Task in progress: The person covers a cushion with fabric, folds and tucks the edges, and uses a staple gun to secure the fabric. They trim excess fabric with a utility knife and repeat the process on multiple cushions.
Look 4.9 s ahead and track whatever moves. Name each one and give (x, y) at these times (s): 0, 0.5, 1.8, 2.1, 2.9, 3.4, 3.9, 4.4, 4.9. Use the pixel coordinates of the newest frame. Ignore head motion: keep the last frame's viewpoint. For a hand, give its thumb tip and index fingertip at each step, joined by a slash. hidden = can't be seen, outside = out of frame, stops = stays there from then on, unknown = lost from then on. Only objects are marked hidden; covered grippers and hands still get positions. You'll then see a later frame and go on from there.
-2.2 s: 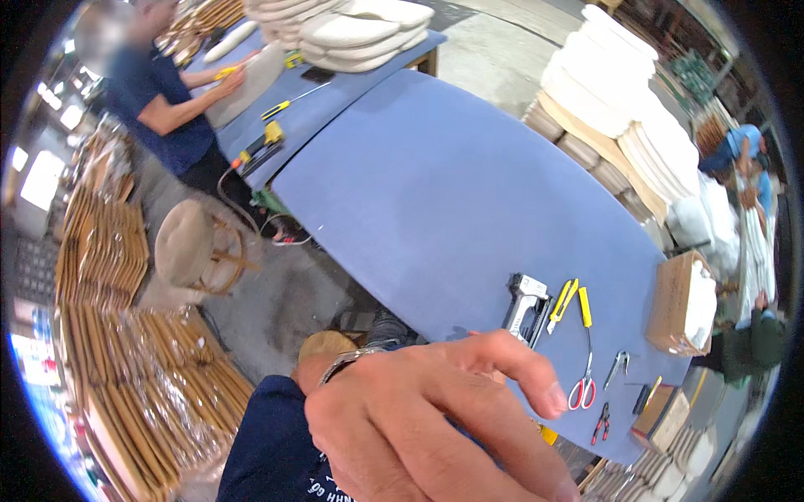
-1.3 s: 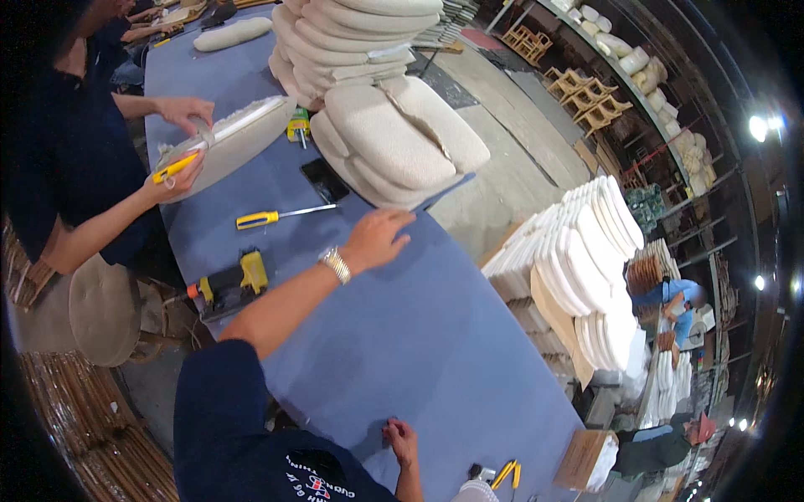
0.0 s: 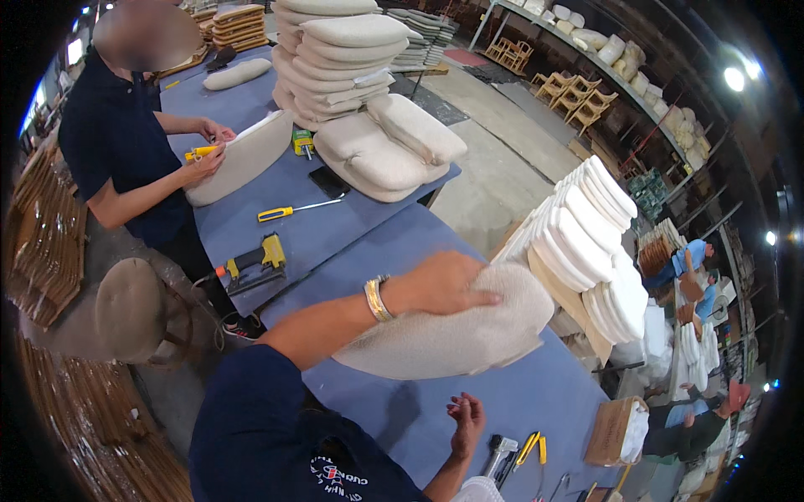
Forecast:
cream fabric-covered cushion: (446, 334) (449, 392) (430, 426) (419, 413) (423, 386) (499, 417) (514, 410) (537, 391) (536, 399)
left hand: (496, 302)/(484, 282) (414, 406)/(418, 382) (468, 405)/(459, 388) (419, 429)/(419, 395) (409, 418)/(395, 384) (551, 391)/(550, 353) (563, 382)/(546, 346) (515, 423)/(515, 415) (539, 426)/(540, 384)
right hand: (464, 401)/(462, 396) (512, 429)/(509, 423) (487, 383)/(465, 383) (482, 382)/(462, 379) (513, 370)/(491, 369) (580, 346)/(550, 344) (576, 322)/(553, 321) (602, 331)/(576, 333) (596, 352)/(570, 345)

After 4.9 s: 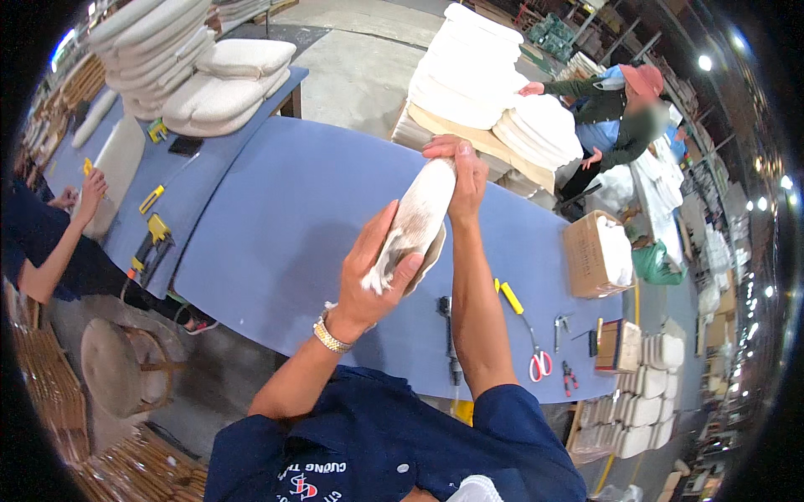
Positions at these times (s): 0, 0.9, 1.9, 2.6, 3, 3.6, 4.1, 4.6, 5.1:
cream fabric-covered cushion: (412, 228) (275, 304) (310, 287) (276, 315) (333, 291) (374, 280) (373, 276) (360, 248) (369, 233)
left hand: (419, 257)/(391, 203) (197, 323)/(173, 302) (304, 291)/(292, 219) (228, 343)/(229, 293) (321, 298)/(312, 257) (360, 222)/(350, 241) (374, 216)/(362, 238) (423, 181)/(415, 204) (415, 178)/(420, 198)
right hand: (464, 145)/(428, 153) (351, 282)/(357, 275) (330, 266)/(320, 222) (297, 311)/(302, 255) (404, 200)/(379, 198) (423, 222)/(426, 218) (427, 216)/(415, 233) (403, 199)/(402, 208) (409, 180)/(411, 197)

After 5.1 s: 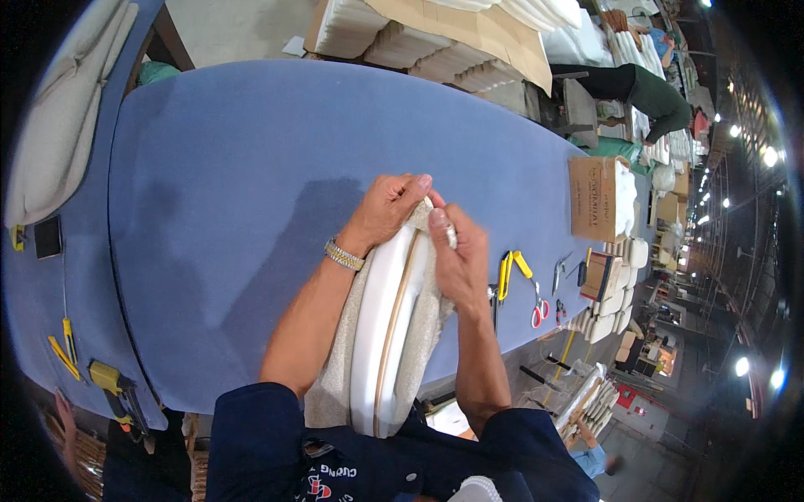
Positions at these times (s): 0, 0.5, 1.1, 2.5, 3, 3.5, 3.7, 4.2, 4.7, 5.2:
cream fabric-covered cushion: (387, 320) (371, 326) (383, 323) (348, 327) (353, 315) (361, 313) (360, 313) (364, 314) (361, 308) (366, 301)
silver pneumatic staple gun: (492, 301) (492, 301) (492, 301) (492, 301) (492, 301) (478, 305) (487, 298) (461, 281) (455, 284) (463, 250)
left hand: (430, 178)/(436, 206) (420, 183)/(435, 203) (407, 243)/(428, 222) (380, 146)/(409, 153) (382, 227)/(396, 199) (389, 244)/(404, 186) (395, 247)/(408, 184) (393, 252)/(410, 182) (390, 256)/(410, 184) (397, 254)/(417, 180)
right hand: (432, 209)/(433, 228) (393, 256)/(407, 261) (442, 237)/(432, 257) (350, 224)/(366, 185) (369, 277)/(395, 221) (472, 316)/(499, 290) (472, 309)/(492, 282) (450, 299)/(438, 228) (452, 307)/(430, 234) (458, 281)/(426, 205)

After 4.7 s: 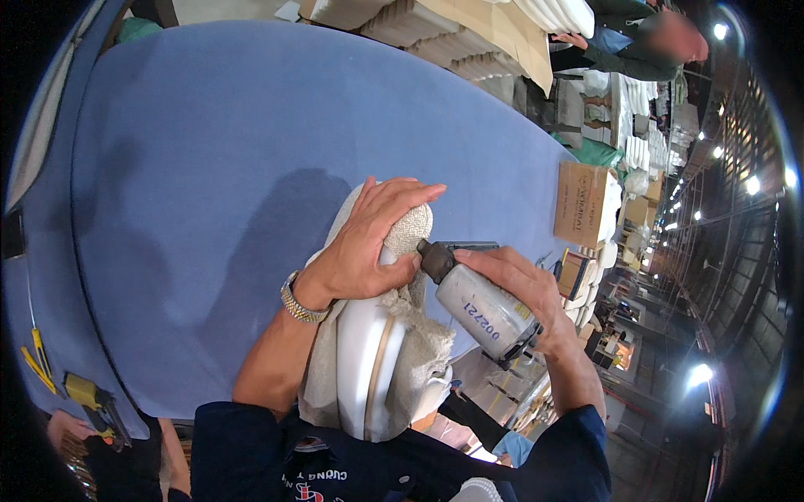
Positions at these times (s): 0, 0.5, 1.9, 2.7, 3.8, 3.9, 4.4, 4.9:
cream fabric-covered cushion: (374, 324) (378, 315) (384, 317) (383, 340) (281, 291) (289, 310) (463, 393) (457, 434)
silver pneumatic staple gun: (477, 304) (487, 269) (474, 263) (446, 263) hidden hidden (492, 433) (492, 433)
left hand: (405, 266)/(435, 190) (411, 263)/(441, 187) (437, 169)/(420, 206) (418, 160)/(403, 208) (229, 178)/(230, 185) (226, 206)/(230, 209) (570, 479)/(566, 449) (559, 439)/(564, 439)
right hand: (472, 326)/(460, 253) (481, 302)/(457, 221) (463, 293)/(451, 213) (436, 286)/(431, 213) (434, 306)/(442, 286) (437, 305)/(442, 289) (551, 292)/(524, 247) (614, 351)/(569, 320)

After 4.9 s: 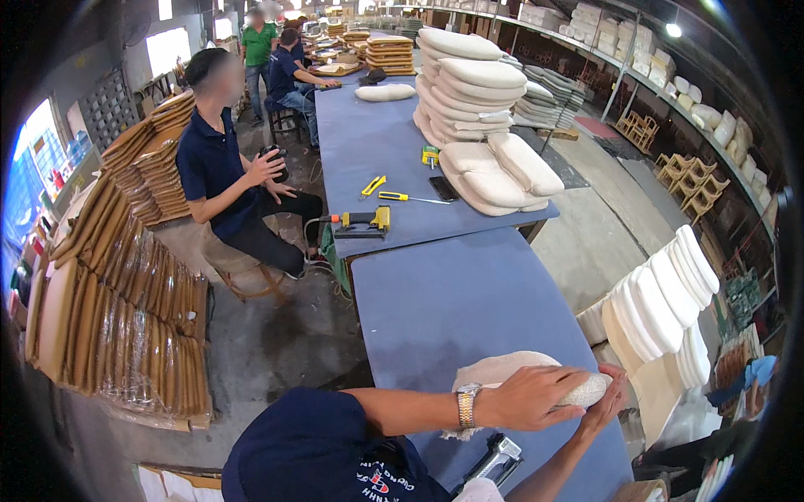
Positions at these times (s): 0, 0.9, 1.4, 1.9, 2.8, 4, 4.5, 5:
cream fabric-covered cushion: (521, 370) (523, 374) (512, 373) (509, 398) (512, 403) (511, 389) (504, 384) (490, 400)
left hand: (579, 409)/(588, 372) (564, 418)/(582, 380) (521, 406)/(542, 372) (490, 428)/(519, 394) (401, 391)/(403, 403) (519, 384)/(554, 355) (517, 352)/(548, 340) (533, 366)/(547, 340)
right hand: (625, 377)/(601, 373) (622, 381)/(589, 374) (600, 370)/(564, 363) (510, 394)/(490, 396) (610, 368)/(590, 351) (565, 318)/(539, 314) (564, 309)/(537, 305) (558, 315)/(535, 310)

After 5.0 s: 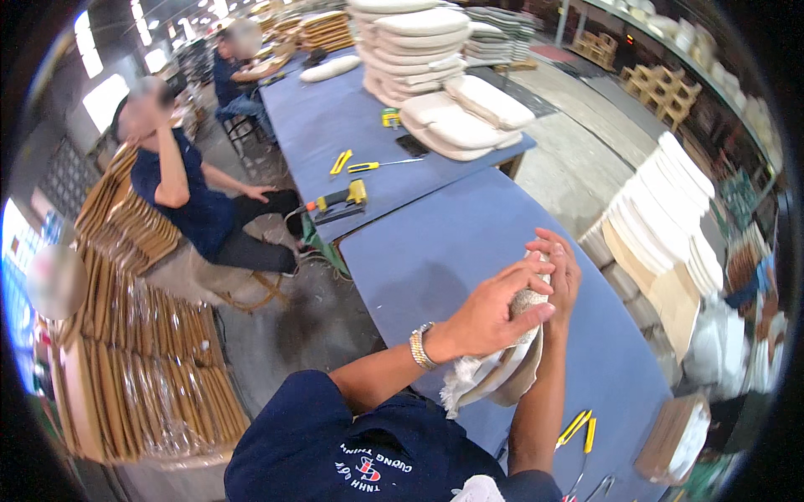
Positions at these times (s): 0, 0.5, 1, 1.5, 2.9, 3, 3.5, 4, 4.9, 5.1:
cream fabric-covered cushion: (509, 354) (499, 340) (498, 335) (512, 319) (474, 378) (474, 377) (478, 378) (483, 355) (487, 319) (477, 308)
left hand: (543, 310)/(551, 278) (533, 289)/(510, 250) (536, 278)/(523, 236) (486, 365)/(483, 315) (475, 342)/(453, 348) (478, 340)/(454, 347) (473, 338)/(452, 353) (484, 321)/(477, 333) (521, 249)/(527, 265) (511, 245)/(511, 264)
right hand: (557, 248)/(531, 248) (555, 239)/(534, 237) (562, 236)/(542, 235) (580, 241)/(559, 237) (525, 367)/(542, 358) (528, 361)/(544, 355) (538, 361)/(541, 361) (556, 314)/(553, 315) (530, 251)/(525, 256) (520, 247)/(515, 251)

